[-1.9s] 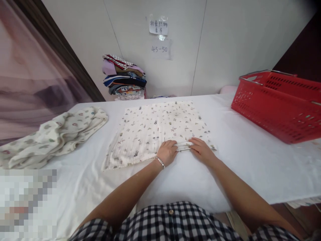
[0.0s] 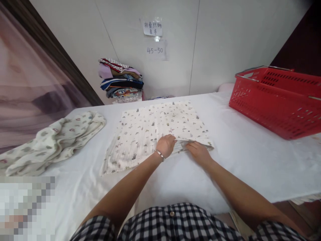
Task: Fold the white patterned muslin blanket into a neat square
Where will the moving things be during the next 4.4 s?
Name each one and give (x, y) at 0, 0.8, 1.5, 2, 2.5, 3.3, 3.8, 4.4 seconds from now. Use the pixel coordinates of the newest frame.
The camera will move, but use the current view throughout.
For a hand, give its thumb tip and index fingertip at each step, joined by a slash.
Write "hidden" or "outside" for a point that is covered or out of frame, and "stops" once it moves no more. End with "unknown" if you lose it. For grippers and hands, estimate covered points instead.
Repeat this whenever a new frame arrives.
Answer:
left hand: (175, 141)/(174, 142) (176, 141)/(175, 142) (178, 146)/(177, 146) (177, 148)/(178, 149) (181, 153)/(179, 149) (178, 146)/(177, 147) stops
right hand: (190, 149)/(184, 149) (190, 148)/(186, 148) (193, 148)/(187, 147) (192, 148)/(187, 148) (192, 148)/(186, 147) (204, 148)/(197, 146) (214, 153)/(208, 151) (217, 151)/(218, 149)

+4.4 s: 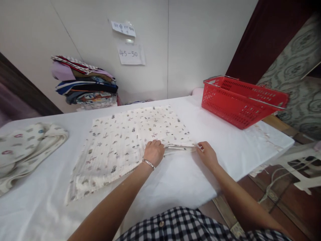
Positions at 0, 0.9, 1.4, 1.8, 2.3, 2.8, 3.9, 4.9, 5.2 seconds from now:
white patterned muslin blanket: (134, 141) (135, 140) (135, 141) (135, 140) (136, 141) (137, 140) (144, 139) (139, 141) (138, 142)
left hand: (163, 148)/(163, 150) (165, 149)/(164, 151) (165, 149)/(163, 151) (165, 150)/(164, 152) (166, 153)/(165, 155) (166, 153)/(165, 155) (117, 175)/(123, 162) (100, 180)/(107, 175) (88, 183)/(102, 173)
right hand: (197, 147)/(197, 145) (195, 147)/(193, 141) (189, 150)/(187, 150) (193, 148)/(190, 148) (190, 153)/(187, 151) (179, 154)/(174, 150) (171, 155)/(167, 152) stops

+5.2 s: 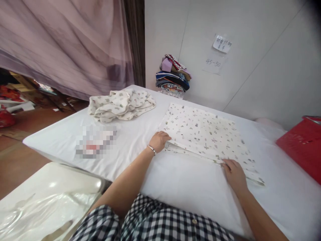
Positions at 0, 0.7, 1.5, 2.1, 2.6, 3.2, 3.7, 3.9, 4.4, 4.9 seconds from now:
left hand: (164, 140)/(172, 139) (154, 145)/(164, 142) (156, 140)/(152, 143) (154, 137)/(152, 139) (153, 140)/(152, 140) (167, 140)/(164, 131) (174, 137)/(170, 128) (173, 136)/(169, 128) (188, 135)/(184, 128) (201, 161)/(201, 157)

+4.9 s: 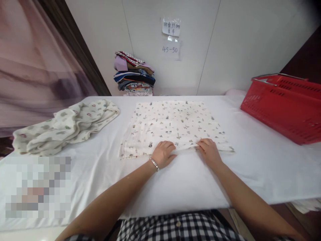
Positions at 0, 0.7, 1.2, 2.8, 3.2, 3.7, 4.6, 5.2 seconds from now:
left hand: (176, 155)/(176, 150) (184, 140)/(184, 134) (195, 142)/(193, 134) (179, 112)/(176, 108) (175, 153)/(175, 144) (167, 150)/(167, 148) (163, 149)/(168, 150) (170, 146)/(170, 146)
right hand: (199, 146)/(196, 146) (198, 147)/(197, 149) (199, 148)/(196, 148) (199, 153)/(194, 149) (200, 147)/(197, 148) stops

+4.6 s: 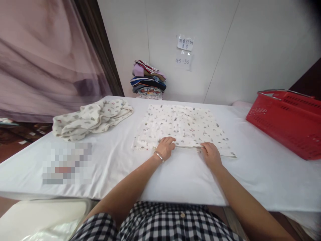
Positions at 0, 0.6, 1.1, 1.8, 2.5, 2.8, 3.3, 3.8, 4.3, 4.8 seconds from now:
left hand: (170, 146)/(174, 148) (177, 145)/(176, 145) (174, 144)/(175, 145) (172, 145)/(174, 145) (171, 143)/(172, 145) (174, 148)/(172, 146) (173, 148)/(174, 147) (175, 149)/(176, 149) (175, 146)/(175, 148) (175, 146)/(175, 148)
right hand: (203, 147)/(201, 146) (204, 147)/(202, 146) (203, 147)/(201, 146) (204, 147)/(201, 145) (202, 148)/(199, 146) (201, 148)/(198, 147) (201, 148)/(200, 149) (202, 149)/(197, 147) (199, 149)/(196, 148) (200, 151)/(197, 153)

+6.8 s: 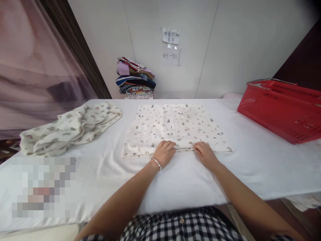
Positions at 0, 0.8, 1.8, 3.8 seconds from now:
white patterned muslin blanket: (173, 127) (173, 127) (171, 126) (169, 133)
right hand: (197, 149)/(194, 151) (197, 150)/(194, 151) (178, 144)/(173, 145) (160, 110)/(161, 107)

